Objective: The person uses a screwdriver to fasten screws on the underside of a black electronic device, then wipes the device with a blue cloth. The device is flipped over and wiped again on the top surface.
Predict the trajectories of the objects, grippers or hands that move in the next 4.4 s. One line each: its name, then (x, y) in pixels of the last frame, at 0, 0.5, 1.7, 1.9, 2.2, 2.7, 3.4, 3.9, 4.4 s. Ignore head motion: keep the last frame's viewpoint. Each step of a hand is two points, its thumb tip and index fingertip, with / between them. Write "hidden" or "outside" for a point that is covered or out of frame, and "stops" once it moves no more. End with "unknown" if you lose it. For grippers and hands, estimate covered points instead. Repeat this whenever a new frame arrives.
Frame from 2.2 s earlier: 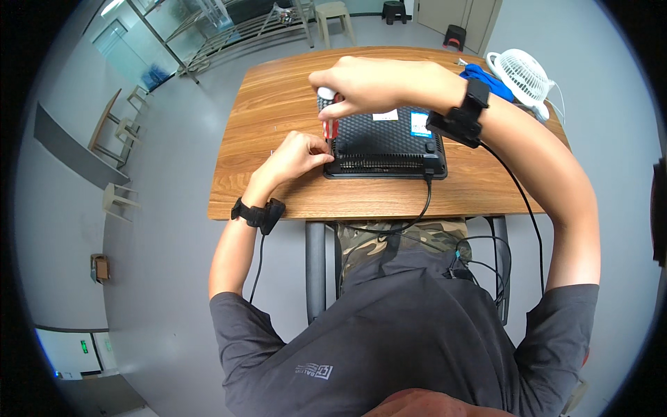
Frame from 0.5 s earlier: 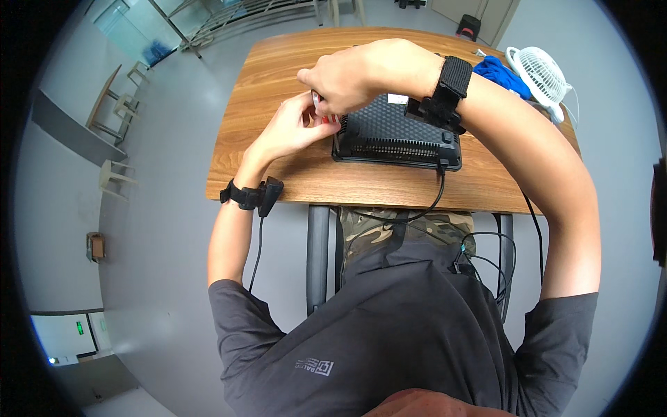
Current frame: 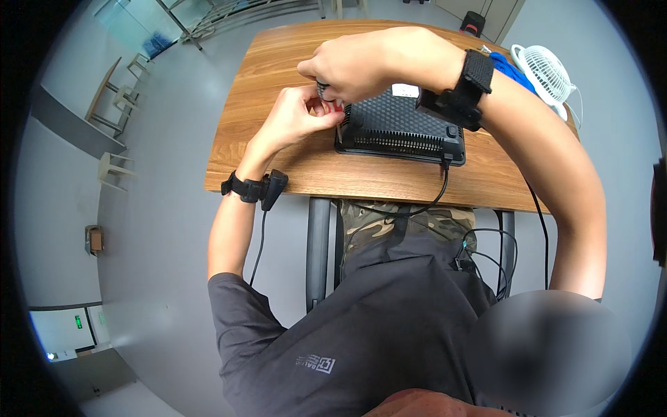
left hand: (339, 119)/(330, 111) (338, 114)/(330, 107) (344, 115)/(340, 105) (343, 116)/(341, 105) (341, 115)/(340, 101) (340, 113)/(337, 96) (339, 115)/(339, 105) stops
right hand: (323, 96)/(323, 80) (327, 101)/(326, 83) (322, 97)/(334, 85) (322, 96)/(341, 93) (322, 105)/(332, 90) (323, 99)/(330, 84) (315, 98)/(345, 86) (316, 97)/(330, 80) (322, 100)/(335, 81)

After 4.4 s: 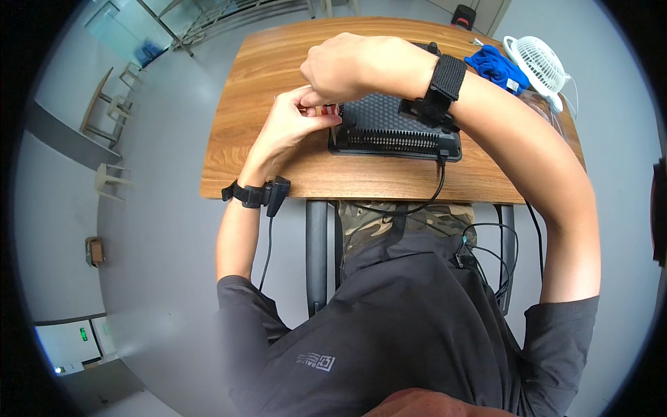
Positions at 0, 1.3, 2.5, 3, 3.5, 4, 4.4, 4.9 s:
stars-and-stripes screwdriver: (327, 109) (328, 111) (325, 118) (300, 103) (376, 79) (450, 86) (464, 93) (481, 100)
left hand: (333, 120)/(332, 111) (329, 122)/(331, 112) (290, 126)/(283, 123) (297, 122)/(291, 121) (344, 127)/(339, 121) (405, 128)/(399, 121) (414, 130)/(409, 123) (435, 138)/(430, 133)
right hand: (312, 103)/(324, 83) (310, 106)/(326, 88) (319, 118)/(326, 95) (297, 104)/(311, 77) (372, 75)/(386, 47) (450, 79)/(458, 56) (467, 89)/(477, 70) (481, 93)/(490, 69)

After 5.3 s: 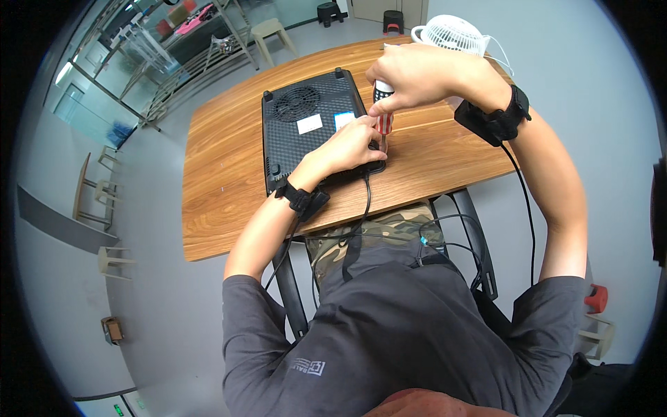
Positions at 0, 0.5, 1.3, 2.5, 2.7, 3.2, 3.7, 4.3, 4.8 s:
stars-and-stripes screwdriver: (384, 115) (377, 121) (373, 126) (371, 123) (373, 125) (375, 124) (376, 126) (370, 128) (376, 123)
left hand: (382, 158)/(380, 148) (378, 166)/(376, 157) (381, 145)/(370, 126) (379, 137)/(377, 125) (383, 140)/(380, 125) (385, 136)/(379, 112) (384, 138)/(381, 125) (376, 143)/(377, 134) (390, 137)/(379, 120)
right hand: (378, 112)/(390, 86) (372, 121)/(376, 99) (362, 123)/(392, 105) (361, 116)/(378, 98) (360, 119)/(387, 103) (365, 117)/(379, 106) (372, 122)/(388, 106) (364, 127)/(371, 104) (365, 116)/(396, 104)

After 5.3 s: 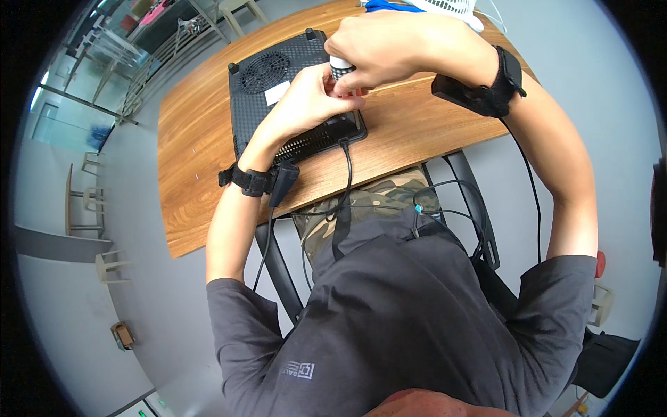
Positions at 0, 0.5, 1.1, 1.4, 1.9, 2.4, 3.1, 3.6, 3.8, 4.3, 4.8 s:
stars-and-stripes screwdriver: (347, 83) (346, 85) (347, 82) (347, 82) (362, 87) (369, 78) (362, 75) (352, 82) (354, 80) (351, 73) (353, 69)
left hand: (365, 103)/(356, 88) (362, 102)/(361, 91) (365, 97)/(351, 87) (367, 98)/(352, 86) (356, 118)/(357, 97) (350, 129)/(353, 118) (355, 122)/(352, 116) (354, 125)/(352, 116) (353, 125)/(350, 117) (354, 120)/(354, 114) (351, 117)/(355, 112)
right hand: (348, 81)/(369, 58) (347, 77)/(358, 62) (329, 85)/(352, 57) (344, 79)/(368, 62) (367, 80)/(374, 59) (372, 69)/(371, 53) (367, 68)/(363, 44) (356, 81)/(351, 56) (353, 76)/(357, 54) (352, 72)/(360, 46) (355, 72)/(357, 43)

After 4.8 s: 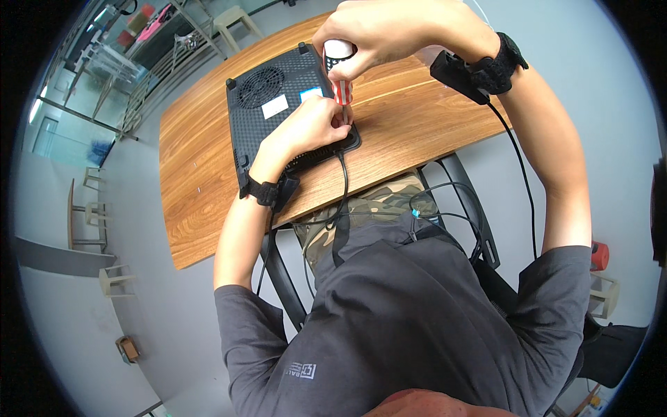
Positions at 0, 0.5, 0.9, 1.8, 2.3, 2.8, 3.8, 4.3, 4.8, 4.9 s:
stars-and-stripes screwdriver: (341, 81) (341, 89) (338, 100) (340, 100) (341, 103) (338, 109) (334, 107) (340, 103) stops
left hand: (343, 127)/(347, 122) (343, 133)/(345, 126) (346, 135)/(346, 128) (338, 137)/(344, 127) (339, 135)/(337, 127) (345, 137)/(343, 120) (340, 120)/(334, 110) (345, 114)/(343, 105) stops
right hand: (342, 84)/(344, 55) (345, 91)/(337, 63) (343, 99)/(337, 75) (330, 96)/(347, 70) (331, 103)/(346, 76) (323, 112)/(347, 81) (319, 97)/(333, 81) (322, 96)/(332, 79) (333, 98)/(346, 77) (330, 97)/(351, 77)

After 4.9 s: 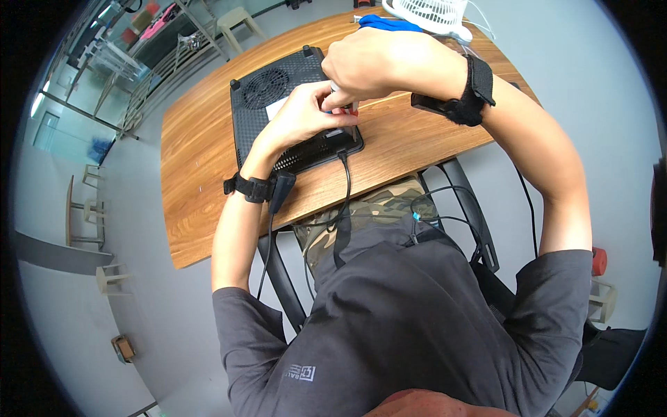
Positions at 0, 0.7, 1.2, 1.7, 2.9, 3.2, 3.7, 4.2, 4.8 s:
right hand: (337, 100)/(357, 80) (325, 101)/(337, 80) (327, 102)/(337, 81) (323, 103)/(340, 90) (335, 106)/(340, 90) (330, 104)/(337, 86) (338, 101)/(363, 82) (337, 105)/(358, 93) (332, 115)/(355, 92)

